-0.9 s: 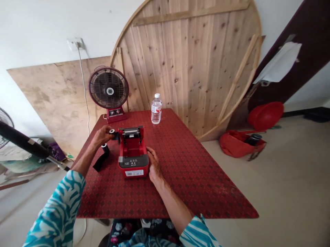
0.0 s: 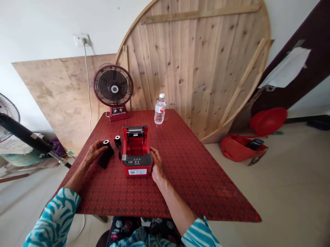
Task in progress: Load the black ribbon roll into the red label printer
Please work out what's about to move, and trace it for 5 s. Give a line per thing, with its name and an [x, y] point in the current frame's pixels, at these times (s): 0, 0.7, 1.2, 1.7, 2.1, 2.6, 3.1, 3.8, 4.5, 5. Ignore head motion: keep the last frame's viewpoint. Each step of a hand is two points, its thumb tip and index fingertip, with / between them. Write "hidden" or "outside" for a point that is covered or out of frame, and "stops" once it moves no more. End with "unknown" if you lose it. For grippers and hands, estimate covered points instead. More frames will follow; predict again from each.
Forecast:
black ribbon roll: [107, 145] [138, 147] [141, 149] [141, 150] [138, 150] hidden hidden hidden [136, 151] [138, 148]
left hand: [109, 146]/[108, 141] [135, 149]/[140, 146] [134, 150]/[136, 146] [135, 158]/[137, 159] [135, 168]/[139, 167] [134, 172]/[138, 167] [129, 165]/[128, 154] unknown
right hand: [150, 151]/[149, 148] [150, 150]/[148, 147] [150, 150]/[148, 147] [151, 150]/[149, 147] [152, 140]/[151, 136] [149, 146]/[148, 144] [149, 148]/[149, 140] [151, 151]/[150, 148] [151, 151]/[149, 148] [151, 150]/[148, 146]

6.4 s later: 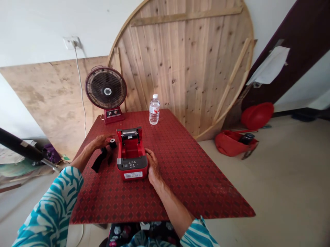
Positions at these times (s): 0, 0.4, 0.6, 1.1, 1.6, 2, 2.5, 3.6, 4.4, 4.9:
black ribbon roll: [112, 143] [110, 142] [108, 140] [134, 149] [132, 149] [136, 154] [134, 156] hidden hidden [131, 153]
right hand: [146, 153]/[144, 150] [146, 153]/[144, 150] [146, 153]/[144, 150] [146, 153]/[143, 149] [146, 153]/[144, 149] [146, 153]/[144, 149] [147, 148]/[145, 144] [144, 151]/[144, 143] [147, 153]/[145, 150] [147, 154]/[145, 150]

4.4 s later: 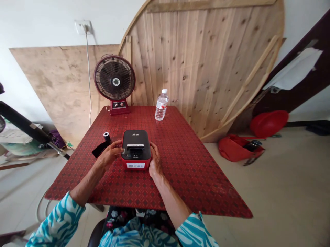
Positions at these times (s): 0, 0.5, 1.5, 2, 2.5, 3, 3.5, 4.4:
black ribbon roll: hidden [135, 144] [134, 143] [137, 144] [136, 143] [138, 138] [117, 126] [117, 131]
left hand: [124, 150]/[124, 143] [125, 150]/[124, 141] [135, 145]/[139, 144] [134, 136]/[139, 134] [135, 147]/[139, 147] [134, 143]/[141, 135] [115, 128]/[113, 123] [109, 139]/[108, 133]

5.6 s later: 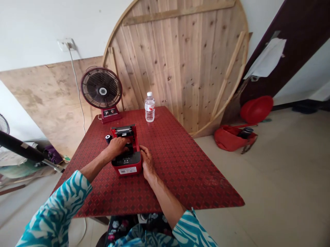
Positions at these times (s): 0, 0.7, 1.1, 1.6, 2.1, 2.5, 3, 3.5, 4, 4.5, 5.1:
black ribbon roll: [126, 148] [127, 150] [128, 151] [124, 151] hidden hidden hidden [125, 149] [125, 149] [127, 147] [118, 141]
left hand: [126, 149]/[130, 145] [126, 160]/[128, 153] [125, 161]/[126, 161] [123, 167]/[126, 166] [121, 169]/[123, 164] [115, 161]/[117, 153] [114, 155]/[115, 147] [115, 158]/[116, 146] [118, 149]/[119, 142] [128, 149]/[130, 151] [116, 145]/[119, 137]
right hand: [140, 150]/[138, 147] [141, 151]/[139, 147] [141, 150]/[139, 147] [140, 129]/[137, 127] [138, 146]/[138, 142] [138, 147]/[138, 140] [141, 147]/[140, 144] stops

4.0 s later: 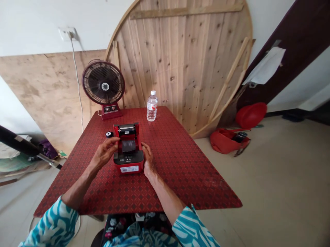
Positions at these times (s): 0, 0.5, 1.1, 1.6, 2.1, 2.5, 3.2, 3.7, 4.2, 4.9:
black ribbon roll: [109, 136] [109, 136] [109, 136] [109, 136] [110, 135] [106, 131] [121, 162] [118, 165] [115, 143] [126, 150]
black ribbon roll: [128, 145] [129, 145] [122, 139] [103, 145] stops
left hand: [120, 147]/[121, 140] [129, 146]/[131, 149] [119, 142]/[122, 134] [106, 145]/[104, 142] [112, 138]/[107, 137] [104, 130]/[104, 130] [116, 162]/[120, 154] [118, 171]/[120, 162] [118, 154]/[118, 143] [117, 148]/[126, 147]
right hand: [143, 147]/[141, 144] [143, 146]/[140, 143] [143, 147]/[141, 144] [143, 147]/[141, 144] [143, 147]/[141, 145] [142, 147]/[141, 144] [133, 150]/[128, 152] [129, 148]/[124, 149] [146, 142]/[142, 139] [155, 145]/[151, 142]

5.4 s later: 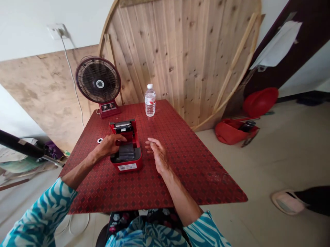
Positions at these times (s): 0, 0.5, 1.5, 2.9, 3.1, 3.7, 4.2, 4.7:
left hand: [120, 147]/[127, 144] [122, 154]/[125, 153] [118, 170]/[124, 168] [111, 152]/[113, 147] [113, 153]/[113, 146] [114, 155]/[116, 145] [120, 142]/[123, 139] [127, 143]/[129, 144]
right hand: [151, 142]/[148, 139] [149, 143]/[147, 141] [136, 119]/[132, 121] [142, 143]/[139, 137] [143, 145]/[140, 140] [144, 145]/[140, 141] stops

